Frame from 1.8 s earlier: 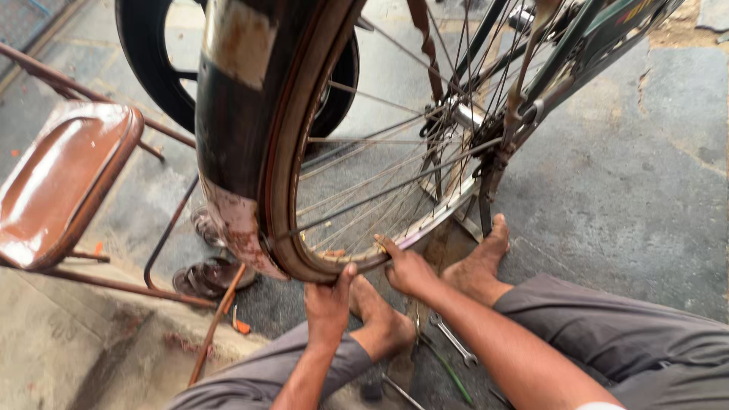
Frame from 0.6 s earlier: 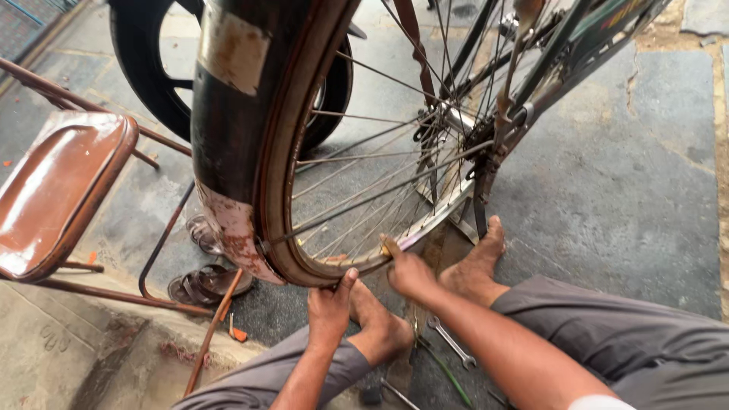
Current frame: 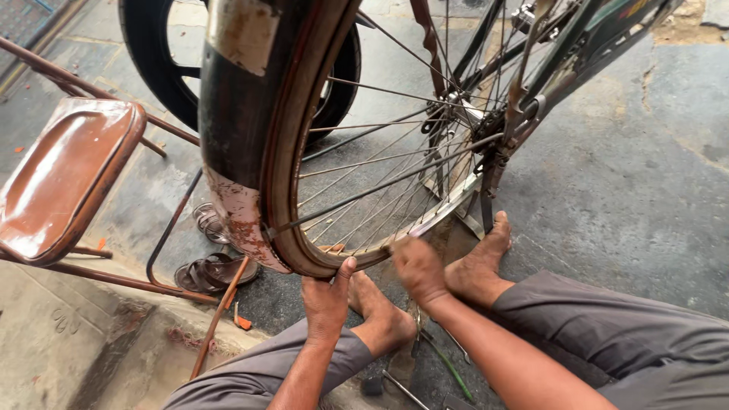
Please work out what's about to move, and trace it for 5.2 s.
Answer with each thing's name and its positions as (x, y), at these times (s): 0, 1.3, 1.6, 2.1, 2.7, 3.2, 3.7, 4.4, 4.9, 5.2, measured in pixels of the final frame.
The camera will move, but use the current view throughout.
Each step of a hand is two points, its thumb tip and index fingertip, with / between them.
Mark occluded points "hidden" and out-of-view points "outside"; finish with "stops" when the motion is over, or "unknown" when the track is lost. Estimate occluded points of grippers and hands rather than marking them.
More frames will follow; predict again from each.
small piece of sandpaper: (391, 247) (391, 243) (385, 239) (379, 256) (392, 256) (377, 247) (388, 253) (393, 251) (422, 248) (386, 250)
left hand: (355, 263)/(339, 252) (358, 263)/(346, 256) (354, 264)/(340, 253) (359, 266)/(351, 266) (359, 269)/(349, 267) (359, 271)/(350, 269) (363, 265)/(353, 266) (362, 266)/(356, 274) (352, 267)/(326, 247) (351, 264)/(339, 252)
right hand: (396, 253)/(396, 249) (403, 275)/(396, 233) (397, 277)/(390, 237) (382, 288)/(387, 245) (395, 282)/(393, 240) (385, 277)/(380, 244) (394, 276)/(386, 233) (388, 273)/(394, 238) (423, 253)/(422, 242) (394, 266)/(383, 239)

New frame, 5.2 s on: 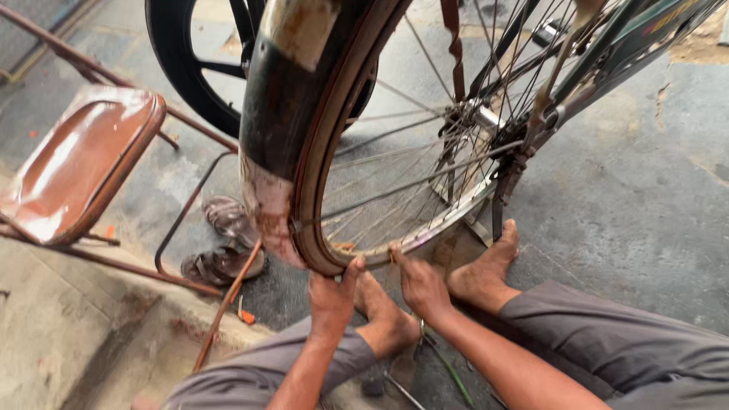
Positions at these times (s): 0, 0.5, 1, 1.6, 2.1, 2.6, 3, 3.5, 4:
spoked bicycle wheel: (415, 128) (410, 125) (415, 134) (417, 132) (410, 134) (413, 129) (414, 133) (411, 131) (476, 181)
small piece of sandpaper: (394, 251) (386, 240) (401, 253) (399, 258) (390, 257) (385, 242) (383, 249) (384, 249) (407, 316)
left hand: (362, 262)/(349, 251) (360, 264)/(354, 257) (362, 268)/(351, 260) (362, 265)/(349, 252) (365, 269)/(356, 259) (369, 267)/(358, 260) (368, 266)/(360, 260) (367, 272)/(358, 269) (382, 318)/(372, 309)
right hand: (401, 267)/(392, 240) (401, 273)/(391, 241) (406, 277)/(400, 239) (401, 274)/(396, 237) (393, 274)/(393, 250) (396, 282)/(389, 245) (394, 274)/(390, 241) (400, 276)/(390, 241) (408, 324)/(406, 304)

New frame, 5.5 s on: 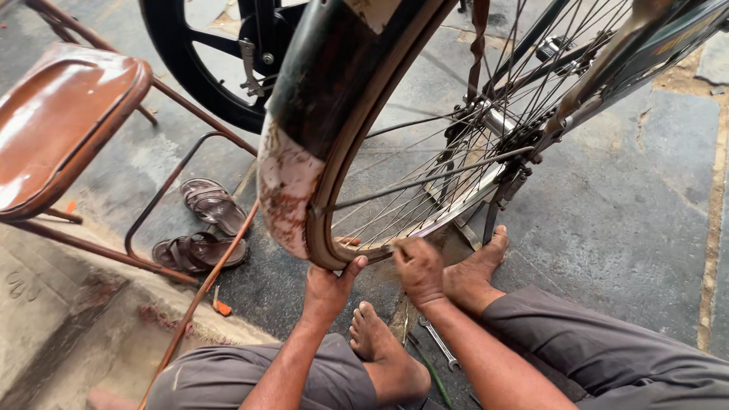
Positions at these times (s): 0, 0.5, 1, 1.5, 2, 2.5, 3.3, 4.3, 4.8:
spoked bicycle wheel: (424, 125) (428, 135) (437, 132) (440, 133) (446, 129) (448, 134) (446, 131) (439, 129) (447, 138)
small piece of sandpaper: (394, 247) (393, 260) (402, 246) (402, 246) (401, 258) (413, 254) (410, 260) (396, 254) (402, 259)
left hand: (364, 259)/(353, 244) (372, 264)/(355, 251) (379, 266)/(366, 255) (380, 266)/(367, 255) (375, 262)/(365, 253) (372, 263)/(362, 255) (373, 263)/(364, 256) (384, 271)/(372, 258) (379, 265)/(369, 257)
right hand: (395, 251)/(396, 243) (398, 276)/(393, 237) (407, 283)/(406, 250) (406, 285)/(408, 248) (406, 292)/(407, 247) (423, 280)/(413, 242) (417, 294)/(407, 250) (389, 288)/(399, 249) (406, 285)/(402, 249)

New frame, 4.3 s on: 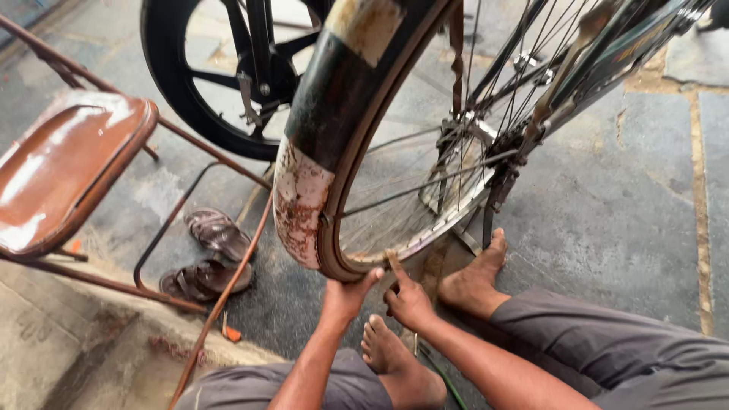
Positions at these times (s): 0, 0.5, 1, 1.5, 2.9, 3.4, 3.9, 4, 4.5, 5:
spoked bicycle wheel: (421, 134) (430, 142) (424, 136) (432, 134) (432, 131) (429, 136) (437, 136) stops
small piece of sandpaper: (391, 256) (397, 262) (389, 251) (400, 259) (401, 255) (396, 252) (403, 260) (399, 246) (406, 258) (401, 249)
right hand: (386, 290)/(393, 251) (402, 287)/(396, 251) (396, 288)/(399, 253) (392, 287)/(401, 238) (405, 276)/(402, 250) (411, 284)/(400, 254) (414, 282)/(405, 246) (410, 283)/(404, 251) (410, 279)/(404, 238) (405, 273)/(401, 250)

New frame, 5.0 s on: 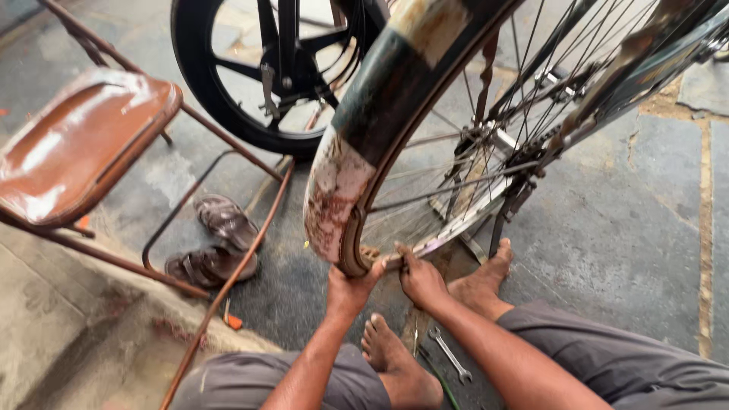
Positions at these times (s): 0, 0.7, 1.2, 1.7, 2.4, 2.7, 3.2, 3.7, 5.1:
small piece of sandpaper: (401, 249) (405, 256) (396, 251) (401, 258) (401, 250) (404, 260) (426, 254) (395, 254) (401, 251)
right hand: (403, 273)/(400, 250) (408, 278)/(406, 252) (410, 285)/(403, 254) (408, 282)/(403, 243) (404, 282)/(402, 245) (404, 280)/(409, 247) (420, 261)/(425, 249) (398, 287)/(397, 252) (409, 283)/(405, 247)

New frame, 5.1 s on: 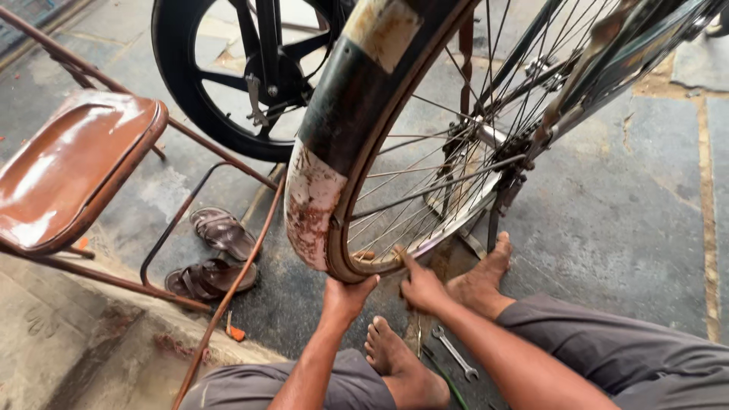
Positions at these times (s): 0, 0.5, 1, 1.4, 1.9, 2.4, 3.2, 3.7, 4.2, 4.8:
small piece of sandpaper: (399, 252) (398, 250) (384, 251) (400, 260) (405, 250) (419, 249) (401, 251) (401, 258) (390, 248) (401, 253)
right hand: (408, 283)/(403, 247) (402, 284)/(400, 245) (386, 282)/(386, 247) (405, 292)/(401, 249) (408, 259)/(404, 242) (417, 253)/(422, 248) (406, 283)/(403, 245) (403, 282)/(404, 242) (396, 287)/(398, 251) (404, 289)/(405, 252)

